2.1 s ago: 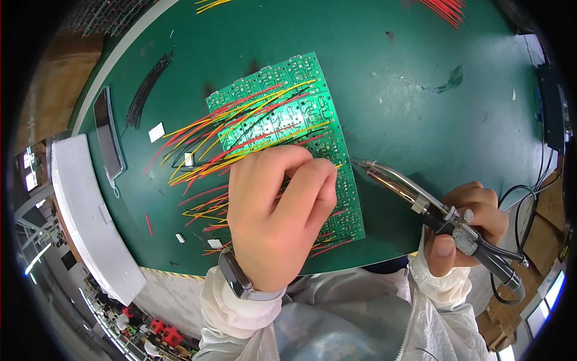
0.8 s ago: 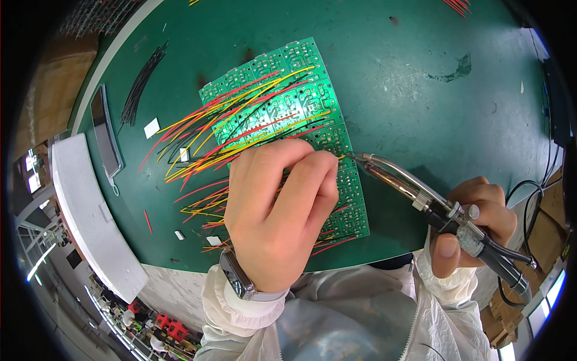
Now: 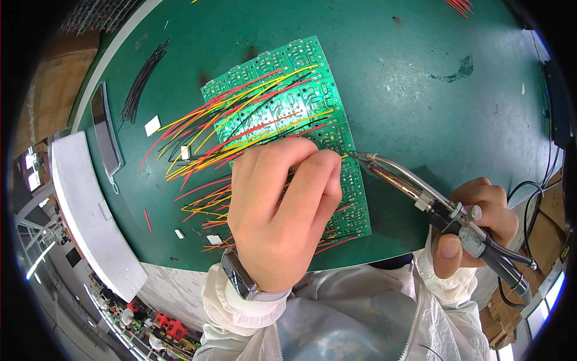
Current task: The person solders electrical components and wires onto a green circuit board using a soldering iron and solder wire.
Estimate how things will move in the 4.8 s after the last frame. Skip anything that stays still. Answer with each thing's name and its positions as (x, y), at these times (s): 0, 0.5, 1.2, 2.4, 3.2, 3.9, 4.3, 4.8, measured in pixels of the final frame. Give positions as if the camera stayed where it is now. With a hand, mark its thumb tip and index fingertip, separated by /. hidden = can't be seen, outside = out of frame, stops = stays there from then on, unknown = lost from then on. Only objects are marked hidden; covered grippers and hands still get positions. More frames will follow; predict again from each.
soldering iron with solder feeder: (447, 217) (446, 217) (446, 220) (469, 224) (470, 219) (478, 207) stops
yellow wire: (287, 184) (290, 184) (295, 184) (271, 168) stops
yellow wire: hidden hidden hidden hidden (277, 275) (249, 263) (149, 10) (207, 66)
yellow wire: hidden hidden hidden hidden (266, 1) (266, 1) (269, 10) outside
right hand: (425, 243)/(474, 213) (424, 242)/(473, 213) (421, 245)/(470, 215) (435, 223)/(471, 202) (446, 224)/(480, 201) (457, 212)/(489, 192) (452, 214)/(486, 192) (452, 221)/(484, 199)

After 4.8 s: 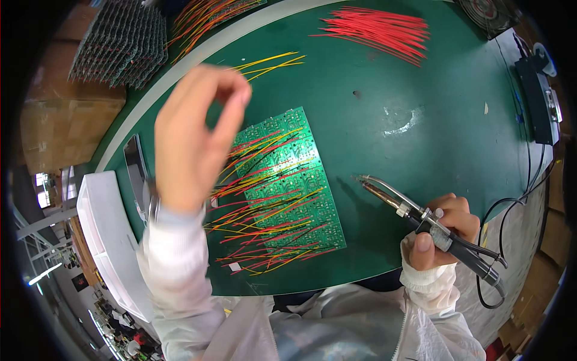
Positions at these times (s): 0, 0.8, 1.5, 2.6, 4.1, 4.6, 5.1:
soldering iron with solder feeder: (428, 224) (432, 212) (424, 221) (410, 244) stops
yellow wire: (227, 150) (330, 249) (328, 207) stops
left hand: (242, 103)/(239, 96) (314, 264)/(318, 254) (316, 215)/(314, 207) stops
right hand: (407, 240)/(438, 219) (407, 228)/(448, 211) (410, 241)/(446, 217) (394, 257)/(426, 234) (393, 258)/(423, 234) (393, 257)/(420, 235) (390, 259)/(419, 239)

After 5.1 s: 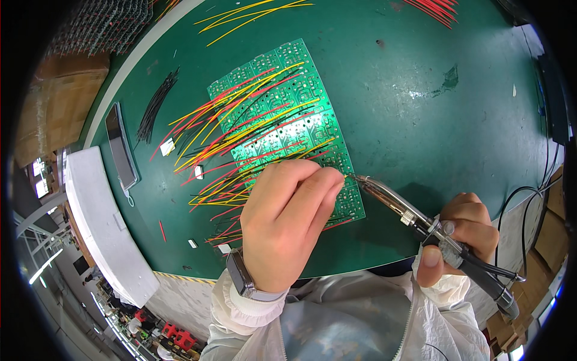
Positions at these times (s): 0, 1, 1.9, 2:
yellow wire: (345, 177) (345, 178) (292, 214) (292, 214)
yellow wire: (256, 17) (256, 17) (296, 4) (297, 1)
right hand: (415, 249)/(450, 227) (410, 258)/(448, 237) (427, 252)/(463, 230) (427, 251)/(462, 230)

